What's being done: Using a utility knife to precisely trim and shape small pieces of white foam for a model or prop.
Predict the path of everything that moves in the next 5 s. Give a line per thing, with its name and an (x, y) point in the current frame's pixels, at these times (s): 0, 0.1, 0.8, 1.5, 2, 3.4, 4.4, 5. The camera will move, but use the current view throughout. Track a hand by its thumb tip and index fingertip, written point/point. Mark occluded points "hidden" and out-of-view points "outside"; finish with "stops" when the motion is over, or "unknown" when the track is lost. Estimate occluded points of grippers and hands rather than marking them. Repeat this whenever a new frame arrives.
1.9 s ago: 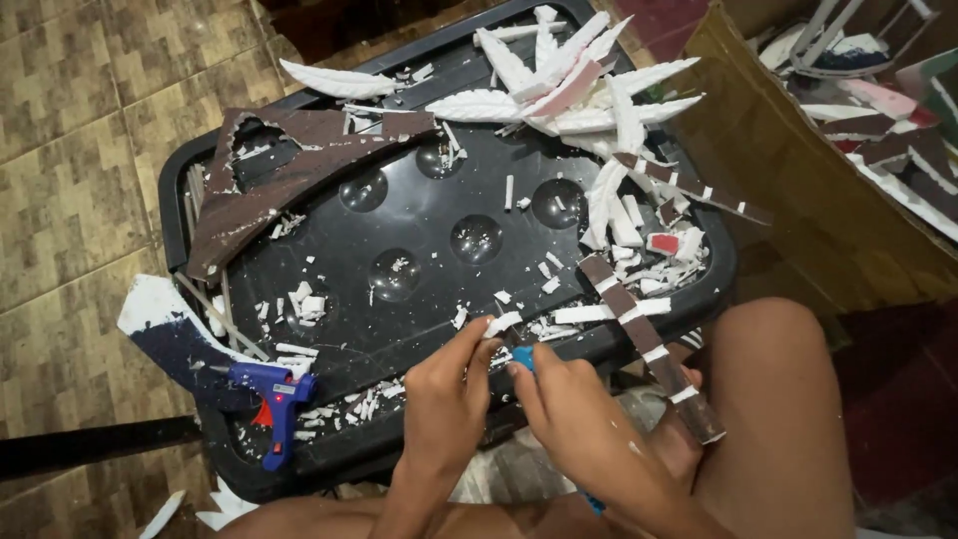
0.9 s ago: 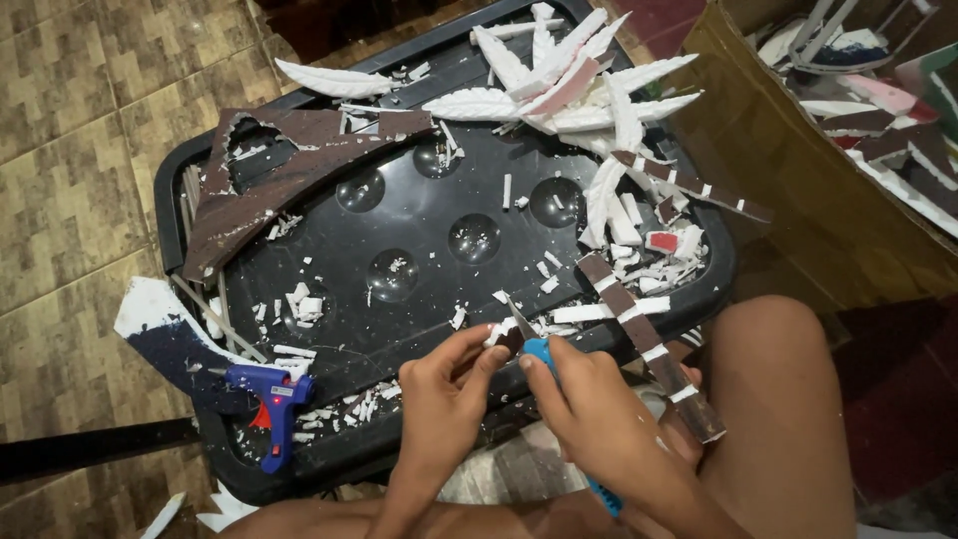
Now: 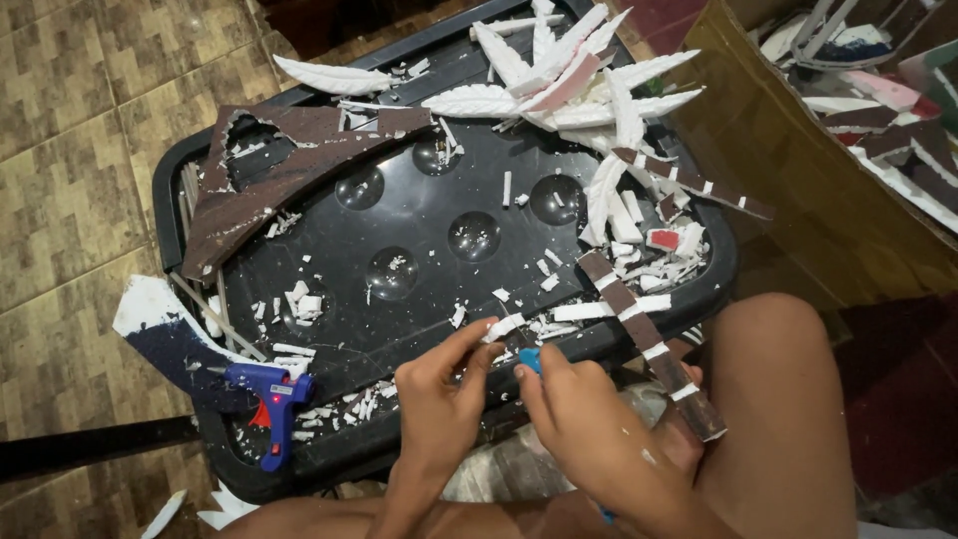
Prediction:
blue utility knife: (531, 362) (530, 363) (562, 383) (573, 349) (600, 332) (570, 354) (548, 357) (539, 351)
small brown-and-white notched foam piece: (504, 329) (505, 330) (505, 327) (515, 352) (515, 360) (506, 369) (504, 335) (502, 328)
left hand: (492, 355)/(492, 321) (494, 353)/(491, 321) (496, 348)/(493, 320) (509, 370)/(508, 340) (503, 376)/(507, 348) (504, 382)/(516, 357) (494, 352)/(491, 332) (499, 350)/(496, 321)
right hand: (526, 380)/(542, 399) (524, 380)/(541, 398) (538, 355)/(540, 384) (537, 349)/(528, 342) (563, 327)/(554, 318) (534, 361)/(531, 363) (529, 352)/(526, 370) (523, 358)/(522, 362)

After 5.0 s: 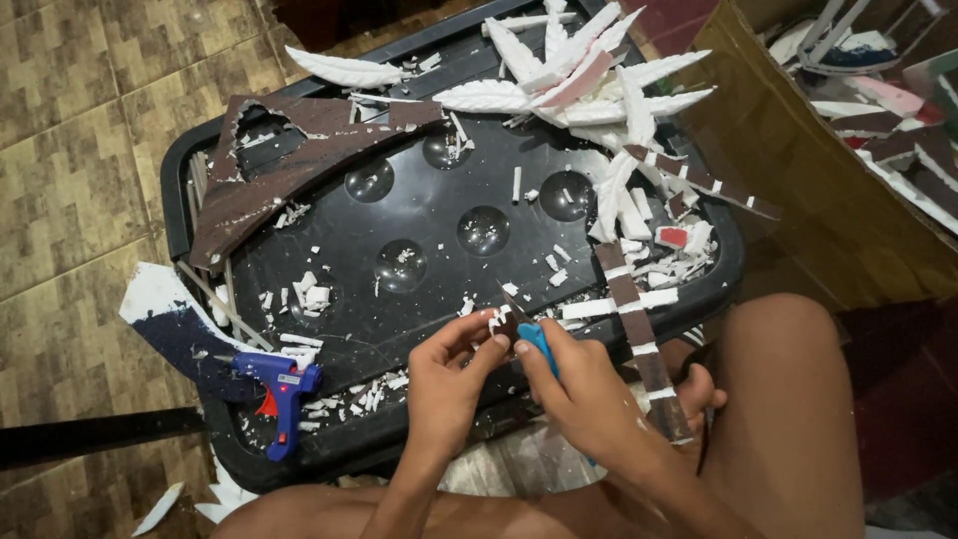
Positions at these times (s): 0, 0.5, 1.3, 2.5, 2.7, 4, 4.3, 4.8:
right hand: (525, 354)/(523, 358) (523, 355)/(528, 363) (523, 353)/(526, 356) (522, 355)/(534, 363) (524, 357)/(536, 367) (528, 366)/(536, 379) (525, 369)/(539, 386) (518, 367)/(525, 382)

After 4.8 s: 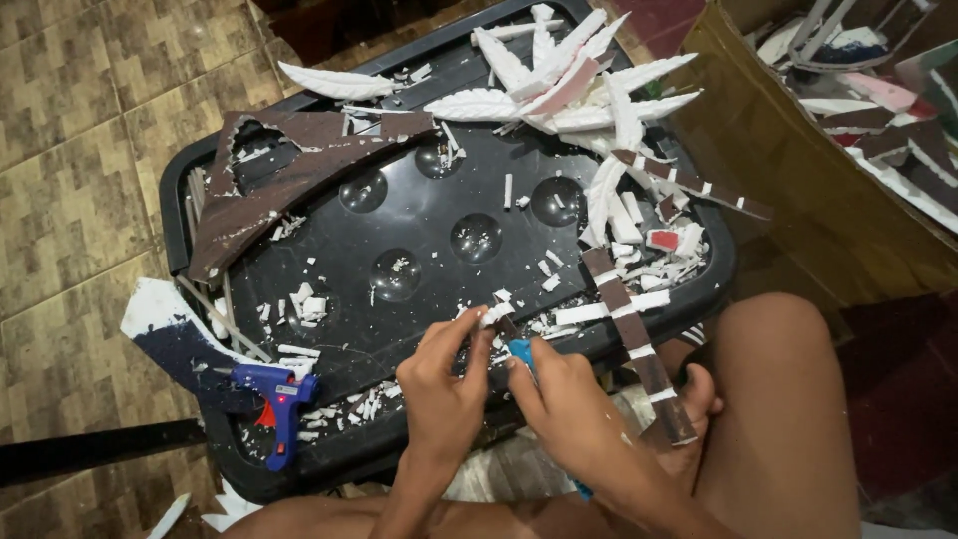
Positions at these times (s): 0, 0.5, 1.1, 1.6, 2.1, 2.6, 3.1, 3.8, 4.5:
blue utility knife: (522, 355) (521, 357) (547, 353) (552, 347) (537, 351) stops
left hand: (486, 340)/(482, 310) (484, 334)/(477, 309) (476, 335)/(473, 309) (498, 359)/(492, 328) stops
right hand: (516, 370)/(524, 385) (515, 373)/(527, 387) (535, 356)/(541, 378) (531, 348)/(531, 371) (524, 361)/(531, 374) (519, 365)/(520, 366) (518, 365)/(526, 372) (520, 365)/(526, 374) (524, 372)/(534, 389)

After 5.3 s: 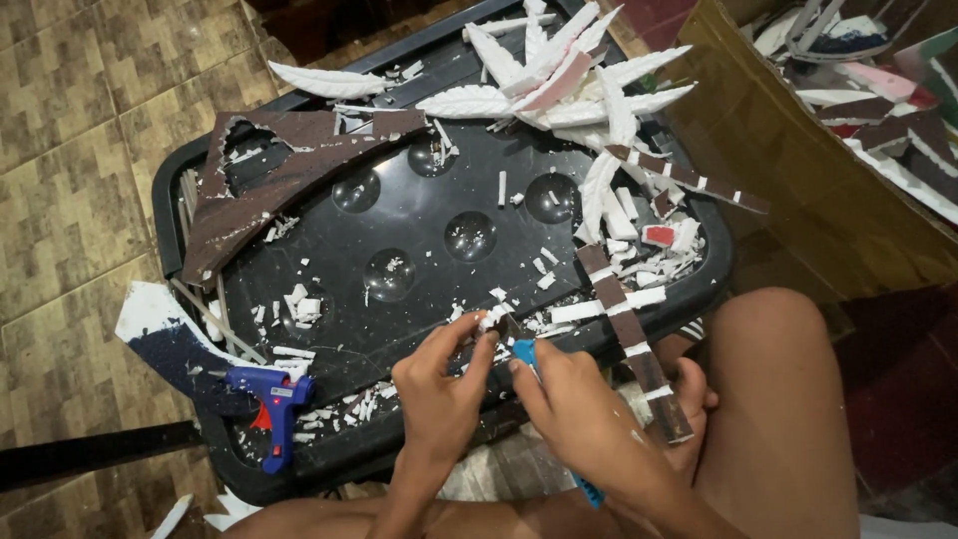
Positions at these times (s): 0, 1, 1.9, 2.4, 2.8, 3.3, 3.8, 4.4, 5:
blue utility knife: (527, 356) (527, 357) (541, 380) (557, 393) (562, 392) (572, 349) (588, 349) (545, 372) (532, 381)
small brown-and-white notched foam piece: (495, 319) (496, 313) (493, 306) (492, 305) (489, 304) (514, 350) (521, 355) (493, 329) (475, 329)
left hand: (489, 343)/(480, 315) (490, 336)/(479, 310) (489, 330)/(474, 304) (488, 329)/(474, 303) (482, 332)/(470, 303) (504, 371)/(506, 335) (511, 381)/(510, 344) (480, 361)/(481, 330) (472, 369)/(468, 340)
right hand: (521, 373)/(534, 391) (522, 374)/(535, 390) (515, 375)/(524, 403) (531, 363)/(532, 393) (539, 359)/(541, 390) (531, 355)/(514, 318) (549, 349)/(532, 338) (556, 387)/(531, 402) (542, 395)/(522, 404)

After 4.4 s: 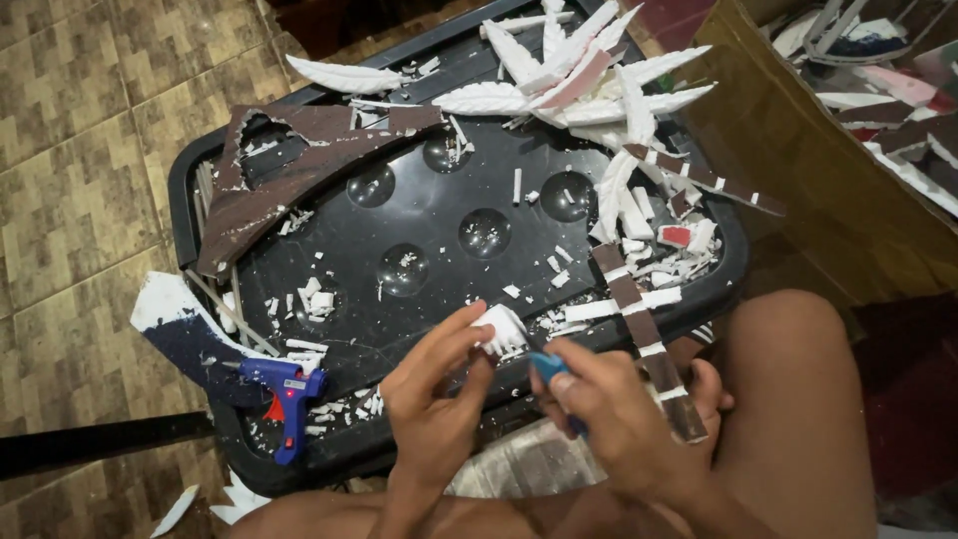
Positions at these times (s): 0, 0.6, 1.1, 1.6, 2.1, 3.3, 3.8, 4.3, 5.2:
blue utility knife: (552, 373) (539, 382) (539, 383) (537, 379) (536, 381) (532, 380) (532, 383) (545, 401) (549, 403)
small brown-and-white notched foam piece: (500, 329) (483, 329) (488, 335) (494, 335) (489, 335) (486, 336) (492, 338) (481, 347) (494, 356)
left hand: (486, 361)/(488, 330) (479, 369)/(475, 340) (482, 374)/(479, 348) (486, 378)/(485, 348) (480, 376)/(473, 350) (475, 372)/(472, 347) (483, 376)/(479, 351) (475, 387)/(471, 366) (485, 399)/(480, 374)
right hand: (564, 388)/(537, 403) (549, 397)/(529, 405) (551, 398)/(528, 408) (550, 394)/(527, 407) (546, 396)/(532, 412) (542, 396)/(521, 376) (547, 392)/(524, 406) (549, 434)/(525, 402) (546, 430)/(530, 395)

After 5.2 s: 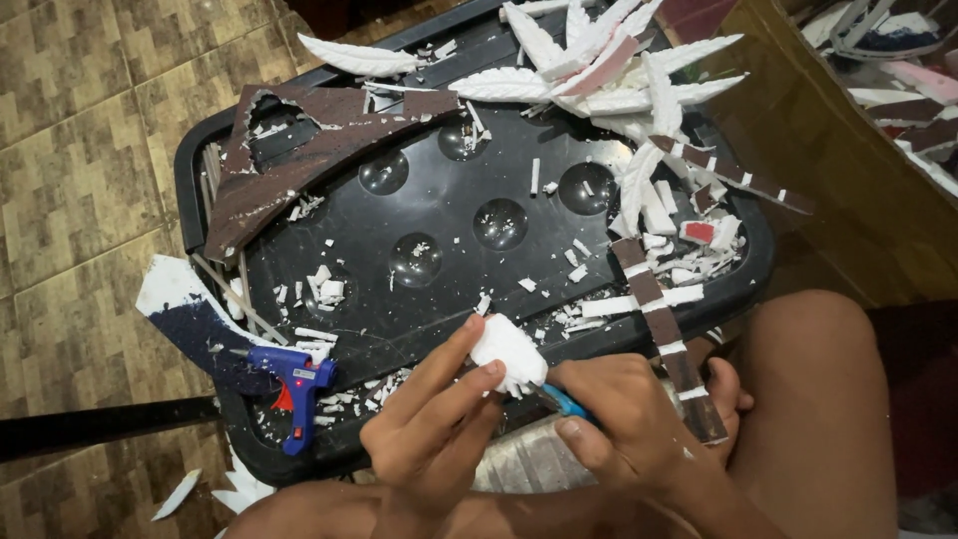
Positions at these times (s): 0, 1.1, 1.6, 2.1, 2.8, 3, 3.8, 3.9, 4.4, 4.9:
blue utility knife: (564, 401) (554, 389) (553, 379) (568, 372) (610, 370) stops
small brown-and-white notched foam piece: (509, 352) (499, 337) (509, 331) (502, 328) (527, 347) (527, 348) (543, 362) stops
left hand: (498, 396)/(495, 370) (486, 377)/(481, 355) (494, 368)/(491, 346) (491, 366)/(490, 342) (515, 387)/(514, 361) (515, 388)/(515, 362) (535, 397)/(526, 348) (535, 395)/(527, 350) (532, 392)/(527, 351) (528, 387)/(524, 347)
right hand: (561, 429)/(544, 392) (550, 415)/(555, 399) (547, 399)/(551, 371) (585, 387)/(557, 410) (556, 395)/(566, 363) (558, 391)/(566, 364) (567, 375)/(558, 340) (571, 377)/(561, 340) (575, 367)/(550, 335) (571, 364)/(549, 331)

